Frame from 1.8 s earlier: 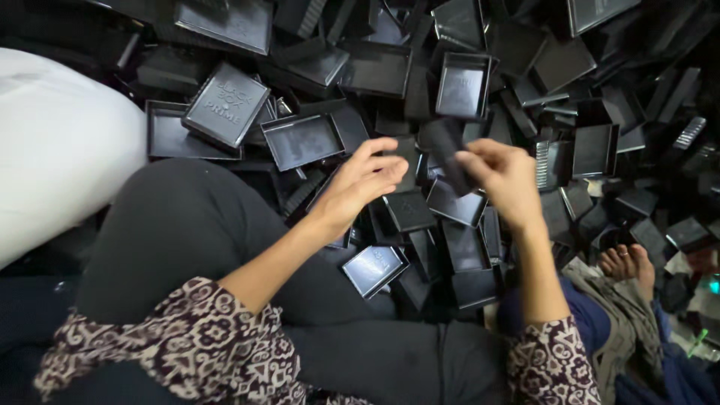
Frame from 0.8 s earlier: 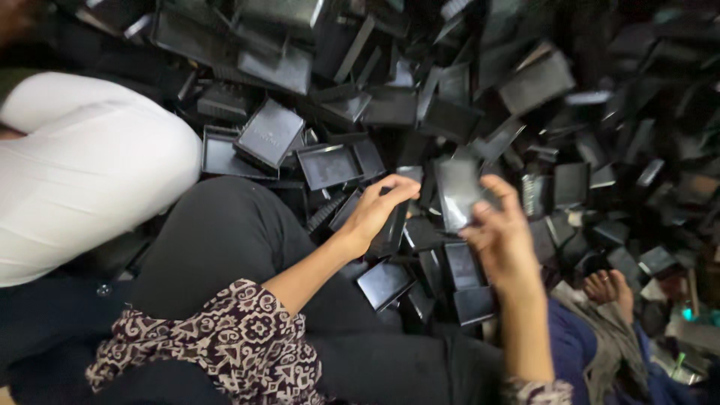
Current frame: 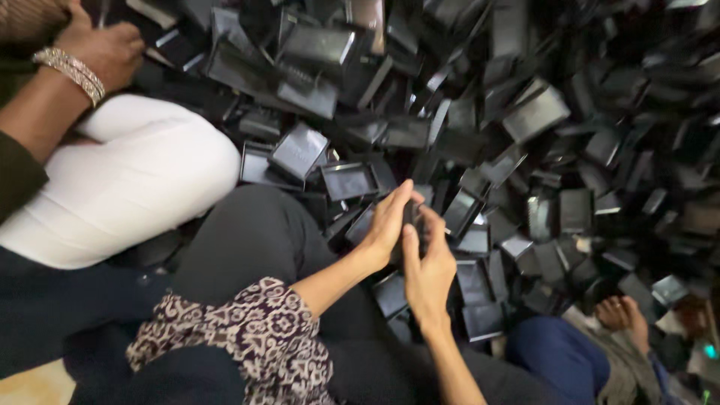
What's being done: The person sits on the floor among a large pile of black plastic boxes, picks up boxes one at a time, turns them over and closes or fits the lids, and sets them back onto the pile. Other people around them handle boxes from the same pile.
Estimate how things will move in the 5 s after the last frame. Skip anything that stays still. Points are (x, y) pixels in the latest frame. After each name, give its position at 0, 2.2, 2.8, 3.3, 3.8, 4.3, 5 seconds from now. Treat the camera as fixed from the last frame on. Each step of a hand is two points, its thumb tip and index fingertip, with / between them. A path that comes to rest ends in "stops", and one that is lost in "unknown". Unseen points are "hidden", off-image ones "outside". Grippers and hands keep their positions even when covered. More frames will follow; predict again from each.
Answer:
black plastic box lid: (416, 225) (341, 344) stops
black plastic box with lid: hidden hidden (470, 207) (413, 216) (405, 209) (408, 208) (460, 215)
left hand: (404, 186)/(415, 203) (429, 224)/(429, 225) (432, 202)/(434, 203) (411, 180)/(422, 187) (399, 193)/(414, 192) (400, 176)/(420, 182) (431, 192)/(452, 184)
right hand: (406, 228)/(421, 209) (505, 193)/(520, 185) (454, 221)/(483, 192) (424, 224)/(432, 199) (405, 222)/(417, 194) (371, 254)/(416, 212) (449, 231)/(472, 204)

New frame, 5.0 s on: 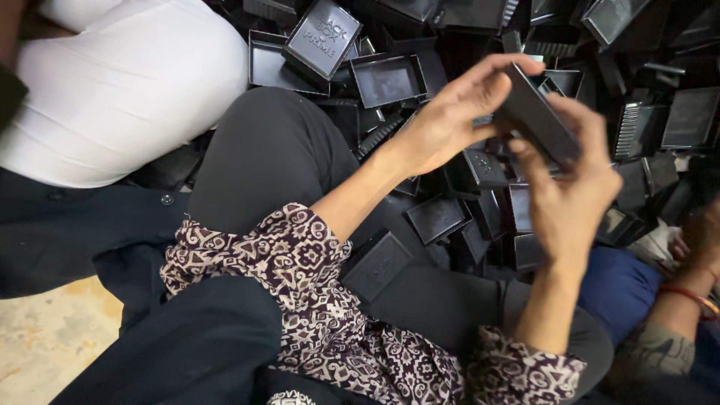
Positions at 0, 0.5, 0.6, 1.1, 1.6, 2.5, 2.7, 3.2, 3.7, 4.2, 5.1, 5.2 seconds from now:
black plastic box with lid: (538, 116) (516, 143) (475, 200) (385, 294) stops
black plastic box base: (534, 110) (534, 110) (534, 110) (534, 110) (534, 110) (457, 128) (450, 117) (413, 95) (427, 117) (436, 111) (452, 141) (454, 140)
left hand: (494, 85)/(524, 71) (497, 64)/(505, 67) (463, 23)/(475, 31) (464, 44)/(474, 58) (464, 75)/(469, 88) (437, 64)/(461, 83) (433, 57)/(454, 76) (404, 46)/(420, 52) (417, 56)/(444, 86) (438, 50)/(463, 60) (481, 86)/(483, 111) (481, 87)/(482, 113)
right hand: (513, 138)/(553, 100) (527, 167)/(550, 142) (490, 204)/(503, 169) (384, 280)/(391, 219) (499, 99)/(533, 52) (609, 306)/(613, 295) (536, 375)/(548, 367) (542, 389)/(565, 385) outside (602, 228)/(609, 216) (595, 207)/(613, 208) (571, 220)/(595, 219)

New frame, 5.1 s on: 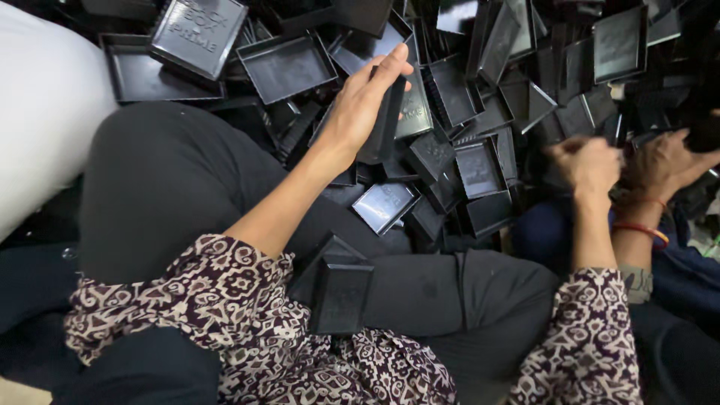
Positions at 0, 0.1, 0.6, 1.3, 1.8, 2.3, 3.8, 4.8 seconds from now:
black plastic box base: (382, 116) (384, 114) (394, 127) (411, 113) (396, 103) (469, 52) hidden hidden
black plastic box lid: hidden hidden hidden (436, 88) (402, 102) (460, 70) (327, 277) (327, 277)
left hand: (397, 50)/(410, 77) (397, 51)/(410, 79) (417, 61)/(419, 90) (392, 51)/(423, 68) (381, 63)/(410, 73) (399, 52)/(432, 36) outside (403, 27)/outside
right hand: (545, 153)/(562, 151) (525, 170)/(547, 164) (563, 116)/(569, 111) (433, 107)/(450, 66) (381, 124)/(407, 68) (469, 88)/(494, 60) outside (441, 116)/(440, 96)

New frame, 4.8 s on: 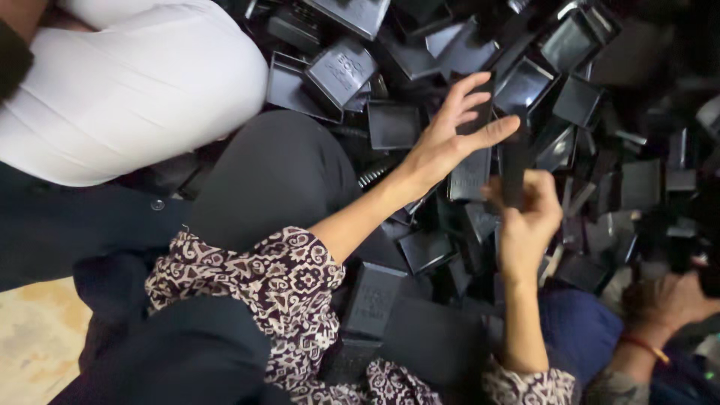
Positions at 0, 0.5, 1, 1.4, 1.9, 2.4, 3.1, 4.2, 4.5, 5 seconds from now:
black plastic box base: (514, 158) (443, 94) (469, 147) (469, 180) (472, 165) (559, 158) hidden hidden hidden hidden
black plastic box lid: hidden (470, 171) (507, 137) (493, 174) (480, 166) (554, 169) (347, 319) stops
black plastic box lid: hidden hidden hidden hidden hidden hidden hidden (411, 183) (462, 178) (432, 204)
black plastic box base: hidden hidden hidden hidden hidden hidden hidden (517, 155) (507, 158) (474, 177)
left hand: (501, 121)/(482, 77) (417, 33)/(458, 40) (464, 89)/(488, 95) (479, 119)/(500, 138) (470, 133)/(491, 142) (507, 142)/(529, 125) (440, 39)/(457, 53) (430, 166)/(433, 154) (474, 155)/(494, 130) (453, 175)/(459, 166)
right hand: (500, 194)/(506, 179) (499, 124)/(500, 109) (501, 149)/(498, 147) (485, 194)/(509, 169) (464, 183)/(496, 145) (552, 199)/(583, 182) (374, 279)/(376, 254) (531, 170)/(543, 180) (531, 185)/(528, 160) (466, 187)/(491, 167)

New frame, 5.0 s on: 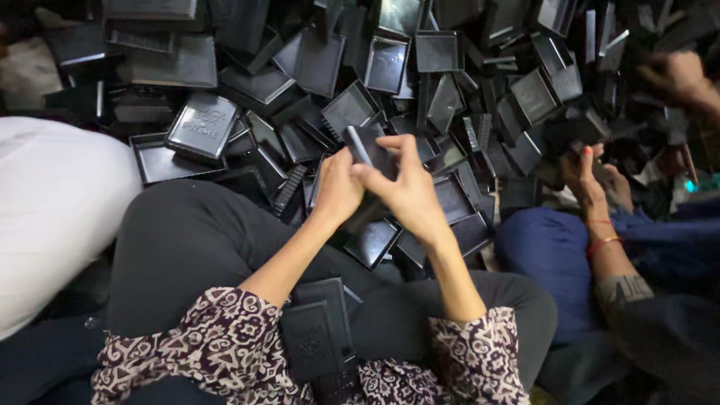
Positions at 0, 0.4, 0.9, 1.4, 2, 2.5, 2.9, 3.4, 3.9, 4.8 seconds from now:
black plastic box with lid: (338, 382) (338, 382) (338, 382) (338, 382) (338, 382) (338, 382) (338, 382) (338, 382) (338, 382) (331, 369)
black plastic box lid: (311, 340) (311, 340) (311, 340) (311, 340) (311, 340) (311, 340) (311, 340) (308, 345) outside hidden
black plastic box lid: (360, 197) (321, 159) (305, 145) (312, 142) (399, 137) (414, 161) (384, 101) (387, 104) (337, 120) (337, 154)
black plastic box base: (371, 158) (331, 157) (317, 141) (321, 139) (398, 134) (409, 151) (378, 90) hidden hidden hidden
left hand: (364, 163)/(366, 152) (309, 109)/(319, 115) (269, 105)/(301, 110) (281, 113)/(313, 128) (357, 120)/(358, 120) (402, 175)/(401, 133) (383, 119)/(364, 79) (377, 114)/(358, 80) (332, 133)/(326, 114) (341, 162)/(335, 146)
right hand: (365, 169)/(384, 141) (346, 163)/(360, 134) (313, 167)/(337, 132) (308, 167)/(334, 129) (412, 134)/(423, 124) (429, 170)/(444, 142) (330, 322)/(329, 240) (315, 338)/(329, 245) outside (329, 360)/(327, 325)

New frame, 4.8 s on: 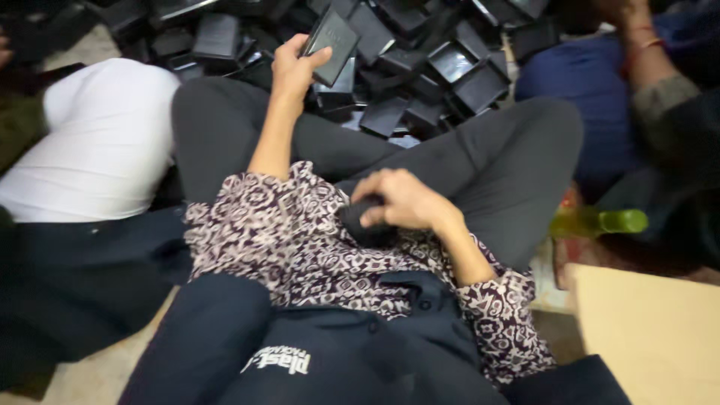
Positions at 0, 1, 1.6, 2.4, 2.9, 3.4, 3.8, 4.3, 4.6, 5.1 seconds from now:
black plastic box half: hidden hidden hidden hidden outside (365, 48) (366, 59) (373, 69) (369, 69) (319, 51)
black plastic box half: hidden hidden hidden hidden hidden hidden hidden outside (350, 12) hidden
left hand: (337, 51)/(330, 41) (606, 339)/(662, 308) unknown
right hand: (366, 221)/(358, 193) (427, 107)/(426, 99) (453, 98)/(447, 95) (382, 67)/(371, 3) unknown

